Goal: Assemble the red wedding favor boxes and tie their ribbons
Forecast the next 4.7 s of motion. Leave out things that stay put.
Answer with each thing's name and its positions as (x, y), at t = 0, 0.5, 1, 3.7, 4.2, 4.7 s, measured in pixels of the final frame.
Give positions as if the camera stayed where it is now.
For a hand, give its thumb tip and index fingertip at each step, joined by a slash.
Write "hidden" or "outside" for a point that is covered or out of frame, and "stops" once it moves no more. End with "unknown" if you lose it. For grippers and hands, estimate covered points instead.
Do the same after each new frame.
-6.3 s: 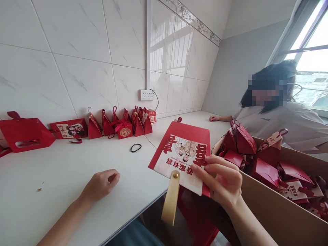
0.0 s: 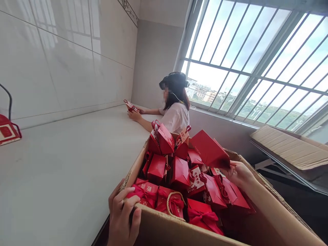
red printed favor box with gold strap: hidden (211, 181) (211, 147) hidden hidden hidden

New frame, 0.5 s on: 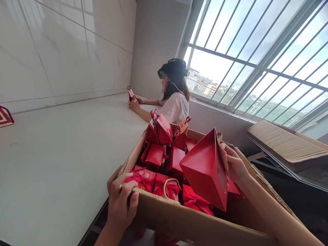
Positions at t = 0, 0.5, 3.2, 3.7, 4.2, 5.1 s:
red printed favor box with gold strap: (206, 169) (208, 138) hidden hidden hidden hidden
right hand: (219, 151)/(222, 150) (214, 141)/(220, 135) unknown

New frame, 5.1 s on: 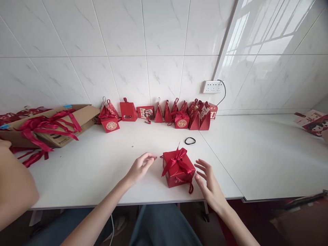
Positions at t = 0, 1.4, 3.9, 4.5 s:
red hexagonal favor box with red bow and cord handles: (178, 168) (171, 175) (172, 179) (186, 153)
red hexagonal favor box with pinkish-red bow: (110, 122) (110, 122) (122, 164) (151, 175)
left hand: (154, 160)/(157, 160) (161, 174)/(159, 176) (122, 178)/(118, 156) (147, 193)/(147, 168)
right hand: (196, 175)/(197, 162) (178, 186)/(190, 161) unknown

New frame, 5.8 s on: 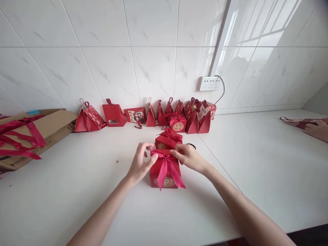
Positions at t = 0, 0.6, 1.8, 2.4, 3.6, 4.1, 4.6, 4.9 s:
red hexagonal favor box with red bow and cord handles: (169, 141) (169, 141) (169, 141) (169, 141) (165, 141) (163, 154) (163, 150) (164, 150)
red hexagonal favor box with pinkish-red bow: (165, 169) (163, 167) (164, 168) (163, 171) (88, 144) stops
left hand: (156, 152)/(155, 146) (154, 152)/(145, 163) (151, 152)/(143, 163) (154, 181)/(154, 145) (155, 154)/(153, 141) (152, 151)/(149, 152) (154, 153)/(148, 160) (157, 157)/(147, 164)
right hand: (168, 149)/(180, 156) (173, 151)/(183, 159) (176, 154)/(181, 160) (181, 154)/(175, 149) (169, 157)/(177, 132) (172, 163)/(172, 137) stops

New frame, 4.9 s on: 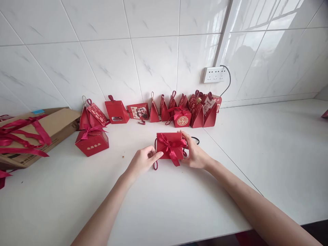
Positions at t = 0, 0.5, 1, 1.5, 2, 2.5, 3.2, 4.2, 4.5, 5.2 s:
left hand: (163, 153)/(153, 160) (159, 150)/(151, 161) (152, 173)/(148, 174) (159, 148)/(154, 145) (157, 147)/(152, 154) (155, 147)/(153, 155) (158, 152)/(153, 160) (158, 151)/(153, 140) (164, 154)/(157, 141) (164, 153)/(160, 143)
right hand: (179, 159)/(179, 131) (179, 158)/(180, 130) (179, 158)/(178, 132) (177, 166)/(174, 137) (177, 146)/(183, 150) (182, 140)/(185, 148) (182, 141)/(184, 148) (181, 143)/(182, 148) (179, 143)/(180, 148) (156, 180)/(163, 191)

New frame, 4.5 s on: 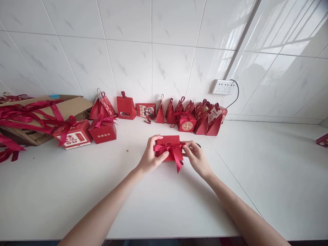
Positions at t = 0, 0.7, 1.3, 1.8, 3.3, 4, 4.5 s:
red hexagonal favor box with red bow and cord handles: (169, 148) (172, 150) (173, 153) (170, 152) (171, 156) stops
right hand: (184, 146)/(183, 151) (159, 176)/(163, 188) (164, 163)/(162, 181) (165, 169)/(171, 183) (182, 169)/(187, 180) (186, 157)/(191, 165) (182, 150)/(189, 158)

